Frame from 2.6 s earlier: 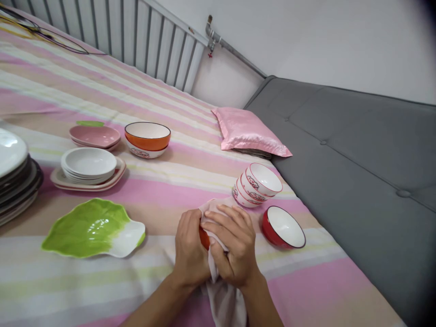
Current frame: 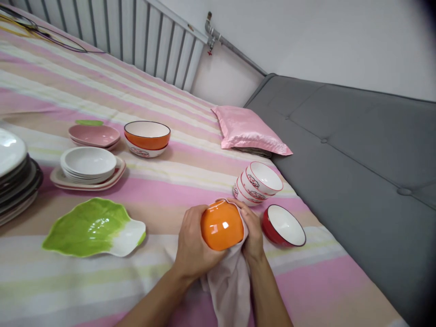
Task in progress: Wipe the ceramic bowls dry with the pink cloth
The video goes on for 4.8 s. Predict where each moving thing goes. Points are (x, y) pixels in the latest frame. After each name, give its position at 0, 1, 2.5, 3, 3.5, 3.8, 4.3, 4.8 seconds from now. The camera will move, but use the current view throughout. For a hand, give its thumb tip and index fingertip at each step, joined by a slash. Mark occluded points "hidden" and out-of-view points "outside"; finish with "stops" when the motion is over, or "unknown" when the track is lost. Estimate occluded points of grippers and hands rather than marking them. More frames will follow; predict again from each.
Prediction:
small orange ceramic bowl: (221, 226) (218, 228) (221, 225) (224, 228) (215, 231) (213, 233) (226, 228) (227, 229)
right hand: (242, 211)/(229, 201) (229, 222)/(218, 210) (241, 241)/(230, 213) (241, 231)/(228, 204) (228, 222)/(212, 213) (223, 223)/(208, 219) (236, 216)/(228, 206) (237, 216)/(229, 208)

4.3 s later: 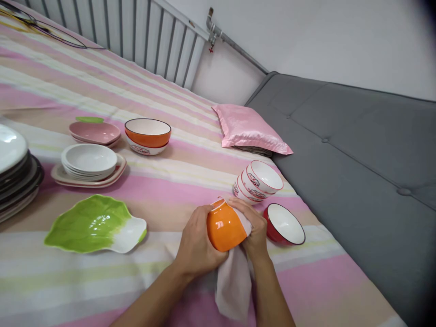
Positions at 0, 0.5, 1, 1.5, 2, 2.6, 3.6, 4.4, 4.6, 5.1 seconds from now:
small orange ceramic bowl: (226, 226) (227, 227) (215, 230) (227, 223) (229, 226) (217, 230) (230, 227) (216, 230) (218, 230) (212, 223)
pale pink cloth: (234, 270) (232, 271) (225, 275) (232, 270) (233, 271) (226, 277) (232, 273) (225, 276) (227, 276) (228, 269)
right hand: (236, 214)/(229, 204) (237, 214)/(230, 207) (222, 220)/(210, 217) (234, 215)/(231, 204) (236, 216)/(234, 203) (227, 218)/(213, 216) (238, 213)/(233, 203) (225, 220)/(210, 216) (228, 217)/(214, 213) (239, 237)/(223, 201)

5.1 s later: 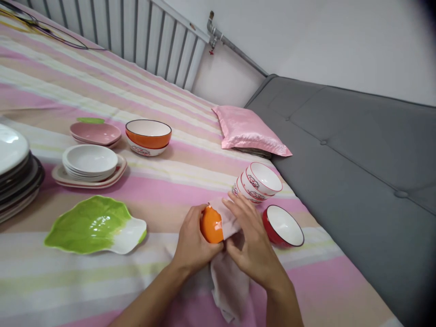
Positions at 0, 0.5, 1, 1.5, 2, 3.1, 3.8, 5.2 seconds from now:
small orange ceramic bowl: (213, 224) (214, 225) (219, 229) (228, 227) (230, 230) (222, 231) (227, 230) (229, 231)
left hand: (217, 238)/(213, 210) (215, 239)/(213, 209) (218, 241)/(217, 212) (224, 247)/(220, 207) (223, 248)/(224, 212) (221, 242)/(219, 211) (220, 248)/(219, 214) (222, 247)/(223, 215)
right hand: (239, 238)/(224, 202) (246, 227)/(234, 210) (238, 218)/(224, 207) (242, 217)/(233, 205) (236, 221)/(230, 205) (231, 217)/(221, 209) (233, 218)/(227, 207) (236, 217)/(230, 208)

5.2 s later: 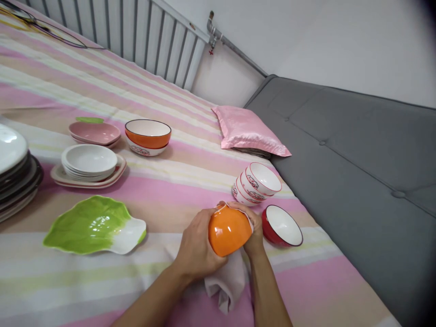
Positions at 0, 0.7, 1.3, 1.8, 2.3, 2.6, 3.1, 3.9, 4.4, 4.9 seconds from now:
small orange ceramic bowl: (229, 231) (227, 229) (219, 232) (228, 231) (229, 231) (217, 230) (217, 231) (229, 228) (230, 229) (215, 233)
right hand: (235, 217)/(229, 208) (238, 216)/(229, 206) (228, 218)/(217, 211) (232, 218)/(227, 206) (235, 215)/(228, 204) (231, 218)/(218, 211) (228, 217)/(217, 212) (233, 215)/(229, 206) (236, 214)/(230, 205) (227, 219)/(213, 215)

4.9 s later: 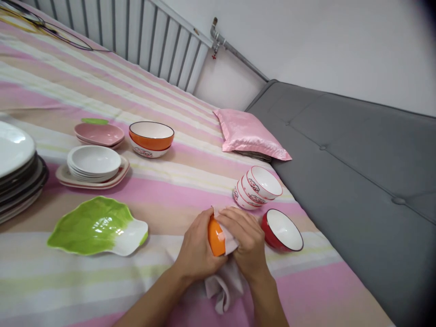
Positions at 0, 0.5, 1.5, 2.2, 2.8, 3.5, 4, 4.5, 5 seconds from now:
small orange ceramic bowl: (217, 236) (219, 238) (219, 236) (220, 237) (224, 236) (230, 233) (231, 233) (222, 235) (220, 237)
pale pink cloth: (225, 277) (228, 278) (229, 269) (228, 276) stops
left hand: (219, 248)/(219, 212) (221, 250)/(220, 203) (219, 249)/(219, 209) (220, 250)/(221, 210) (220, 251)/(218, 207) (222, 250)/(221, 208) (220, 253)/(222, 209) (220, 251)/(221, 212) (219, 249)/(222, 223)
right hand: (230, 222)/(215, 217) (231, 230)/(219, 219) (243, 234)/(235, 205) (233, 224)/(219, 213) (233, 221)/(223, 214) (236, 220)/(231, 211) (235, 218)/(230, 211) (238, 221)/(225, 212) (230, 221)/(219, 216)

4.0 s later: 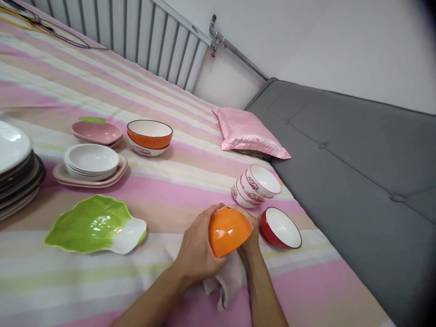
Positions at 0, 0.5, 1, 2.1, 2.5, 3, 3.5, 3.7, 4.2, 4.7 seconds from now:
small orange ceramic bowl: (229, 231) (220, 233) (218, 234) (228, 231) (227, 231) (218, 234) (221, 233) (223, 232) (228, 230) (225, 229)
left hand: (218, 251)/(220, 208) (218, 249)/(219, 210) (218, 247)/(220, 221) (219, 249)/(221, 215) (219, 250)/(220, 215) (220, 246)/(220, 211) (218, 246)/(220, 212) (218, 248)/(219, 212) (220, 248)/(221, 213) (218, 247)/(219, 209)
right hand: (234, 217)/(229, 210) (236, 219)/(223, 210) (228, 219)/(218, 214) (232, 217)/(229, 209) (228, 215)/(224, 209) (235, 219)/(220, 211) (233, 218)/(221, 211) (235, 217)/(224, 209) (233, 216)/(227, 207) (239, 217)/(231, 206)

